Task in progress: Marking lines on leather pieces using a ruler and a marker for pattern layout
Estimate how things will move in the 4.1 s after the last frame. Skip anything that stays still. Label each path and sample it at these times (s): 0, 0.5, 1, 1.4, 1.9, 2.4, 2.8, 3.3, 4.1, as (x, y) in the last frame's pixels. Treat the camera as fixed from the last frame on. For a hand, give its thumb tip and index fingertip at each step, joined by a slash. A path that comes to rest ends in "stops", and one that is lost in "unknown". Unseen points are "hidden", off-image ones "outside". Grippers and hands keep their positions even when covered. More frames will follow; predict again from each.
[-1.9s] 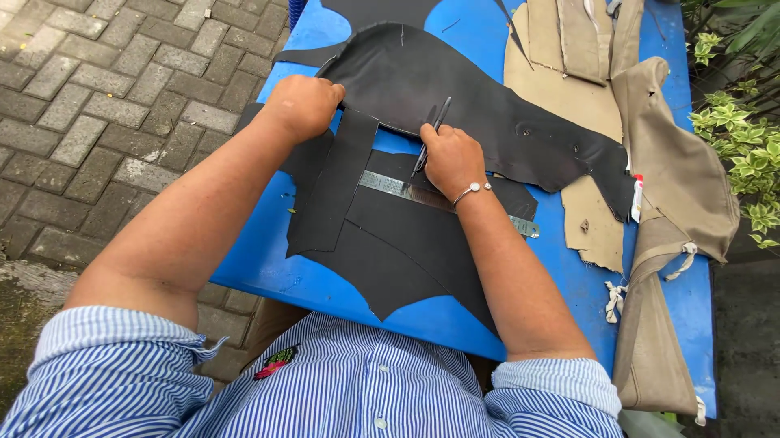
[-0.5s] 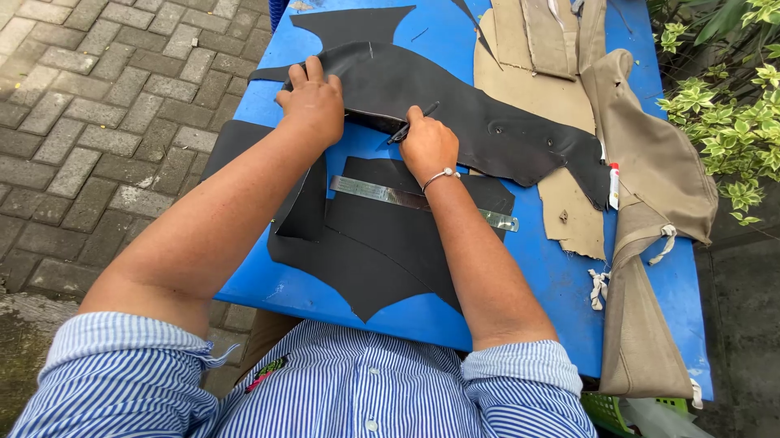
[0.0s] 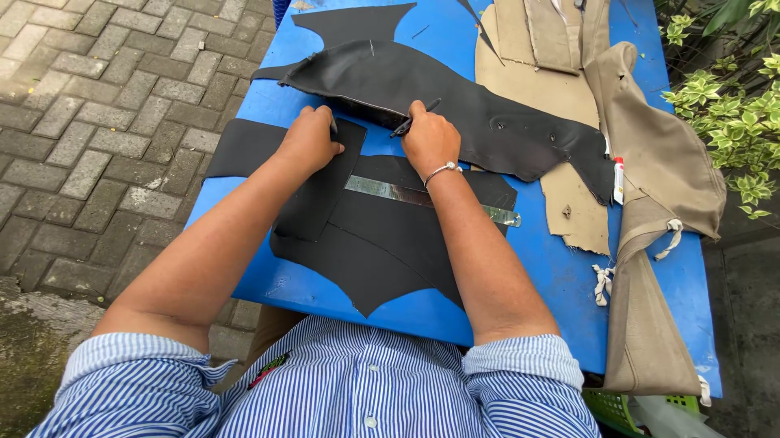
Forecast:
black pen: (417, 117) (457, 139) (492, 179) (461, 192) (481, 199) (451, 198) (498, 187) (480, 202) (522, 231)
steel ruler: (433, 201) (433, 201) (433, 201) (433, 198) (437, 198) (428, 199) (452, 178) (438, 208) (474, 221)
large worn black leather panel with holes: (451, 107) (446, 110) (442, 130) (441, 128) (445, 131) (443, 131) stops
black leather strip: (322, 180) (318, 190) (318, 190) (317, 194) (317, 206) (317, 206) (317, 206) (320, 198) (312, 214)
left hand: (339, 149)/(327, 129) (323, 119)/(328, 115) (326, 149)/(331, 144) (337, 203)/(328, 181) (326, 158)/(326, 145) (317, 150)/(331, 136) (329, 167)/(329, 162) (325, 215)/(323, 196) (354, 180)/(356, 168)
right hand: (416, 127)/(414, 124) (457, 146)/(454, 142) (491, 188)/(483, 174) (449, 212)/(446, 186) (464, 214)/(459, 200) (440, 210)/(434, 198) (471, 198)/(474, 181) (466, 219)/(461, 204) (498, 234)/(490, 217)

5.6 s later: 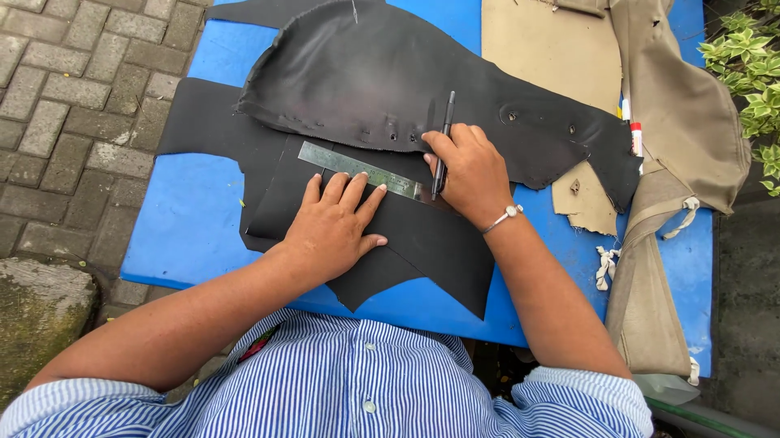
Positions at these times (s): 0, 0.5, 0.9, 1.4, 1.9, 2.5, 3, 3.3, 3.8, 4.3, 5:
black pen: (442, 145) (440, 209) (443, 213) (459, 168) (376, 151) (416, 164) (464, 176) (434, 157) (374, 150) (449, 164) (478, 160)
left hand: (386, 239)/(381, 190) (384, 241)/(379, 192) (381, 245)/(380, 195) (384, 244)/(378, 198) (390, 244)/(384, 195) (392, 244)/(385, 196) (400, 247)/(400, 196) stops
right hand: (427, 155)/(428, 140) (425, 214)/(419, 194) (428, 220)/(422, 200) (447, 160)/(442, 131) (349, 151)/(341, 149) (394, 160)/(389, 165) (442, 169)/(434, 170) (414, 152)/(410, 146) (358, 147)/(356, 141) (432, 163)/(434, 167) (461, 165)/(463, 172)

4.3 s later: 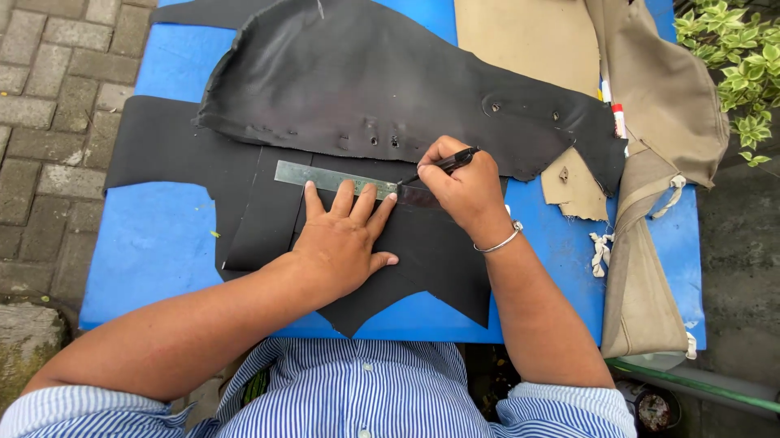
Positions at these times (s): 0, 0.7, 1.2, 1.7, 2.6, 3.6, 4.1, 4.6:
black pen: (439, 167) (469, 159) (481, 161) (482, 161) (456, 158) (465, 162) (470, 158) (397, 163)
left hand: (394, 257)/(389, 201) (398, 254)/(389, 198) (396, 255)/(391, 199) (402, 249)/(389, 200) (405, 241)/(398, 197) (403, 247)/(397, 197) stops
right hand: (421, 167)/(424, 171) (451, 166)/(454, 173) (462, 168)/(463, 174) (464, 165)/(461, 173) (442, 168)/(441, 170) (444, 157)/(444, 152) (451, 146)/(456, 147) (379, 164)/(379, 154)

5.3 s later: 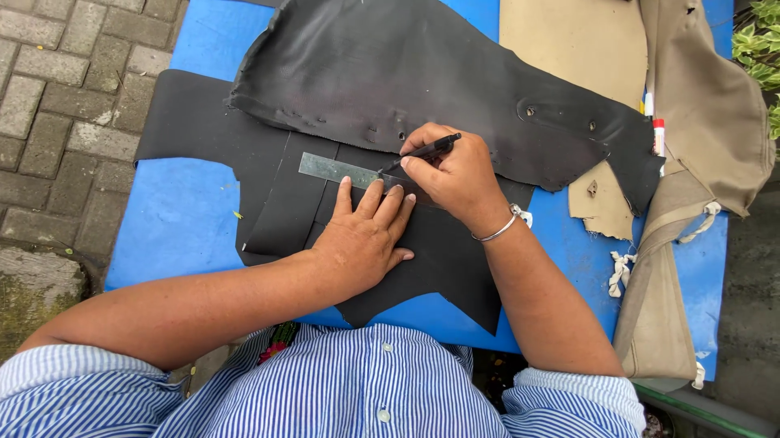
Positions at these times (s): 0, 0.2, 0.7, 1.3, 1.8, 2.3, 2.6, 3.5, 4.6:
black pen: (420, 152) (452, 161) (480, 171) (451, 176) (473, 179) (441, 176) (407, 165) (413, 163) (510, 179)
left hand: (411, 253)/(410, 200) (409, 254)/(410, 200) (405, 266)/(406, 204) (419, 267)/(420, 206) stops
right hand: (407, 157)/(404, 152) (435, 167)/(437, 161) (467, 175)/(468, 173) (437, 177)/(437, 165) (462, 175)/(469, 178) (426, 175)/(429, 163) (398, 166)/(393, 153) (409, 159)/(408, 161) (499, 175)/(502, 183)

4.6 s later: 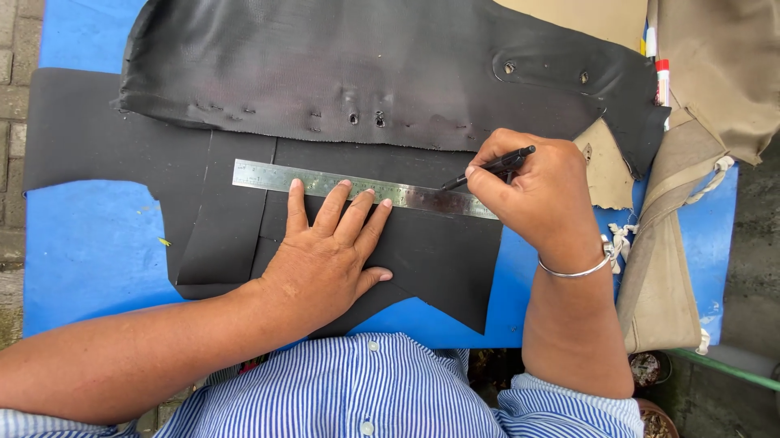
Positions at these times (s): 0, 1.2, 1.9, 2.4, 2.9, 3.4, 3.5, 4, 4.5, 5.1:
black pen: (487, 168) (436, 182) (470, 172) (415, 186) (309, 182) (334, 175) (347, 176) (398, 184) (460, 175) (492, 162)
steel ruler: (392, 195) (376, 190) (380, 194) (375, 200) (375, 205) (374, 206) (375, 204) stops
left hand: (388, 275)/(385, 207) (388, 276)/(386, 208) (388, 275)/(386, 207) (385, 285)/(386, 216) (392, 295)/(383, 228) (390, 292)/(384, 221) (389, 292)/(383, 224) (387, 291)/(385, 221) (389, 292)/(385, 221) (396, 292)/(387, 216)
right hand: (475, 164)/(478, 174) (421, 175)/(424, 179) (458, 168)/(459, 174) (397, 177)/(396, 178) (293, 182)/(293, 175) (318, 171)/(320, 172) (330, 167)/(335, 172) (382, 180)/(373, 183) (444, 173)/(440, 179) (480, 180)/(471, 185)

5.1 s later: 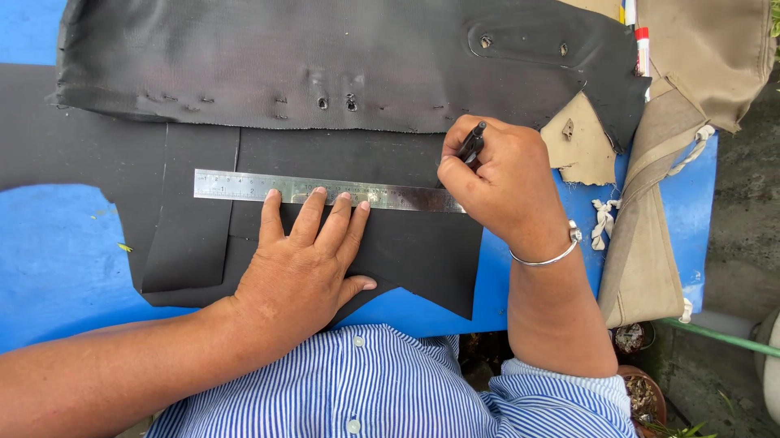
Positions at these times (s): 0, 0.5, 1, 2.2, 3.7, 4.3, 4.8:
black pen: (470, 144) (497, 133) (385, 162) (372, 176) (479, 154) (373, 171) (277, 185)
steel ruler: (357, 195) (361, 194) (357, 201) (354, 201) (362, 202) (358, 212) (355, 213)
left hand: (380, 284)/(365, 205) (378, 282)/(366, 205) (380, 293)/(366, 212) (376, 291)/(365, 212) (378, 290)/(367, 213) (377, 304)/(368, 222) (374, 299)/(372, 224)
right hand: (459, 163)/(450, 168) (488, 155)/(491, 166) (366, 165)/(361, 160) (372, 181)/(364, 184) (470, 174)/(467, 180) (353, 172)/(347, 170) (271, 187)/(263, 188)

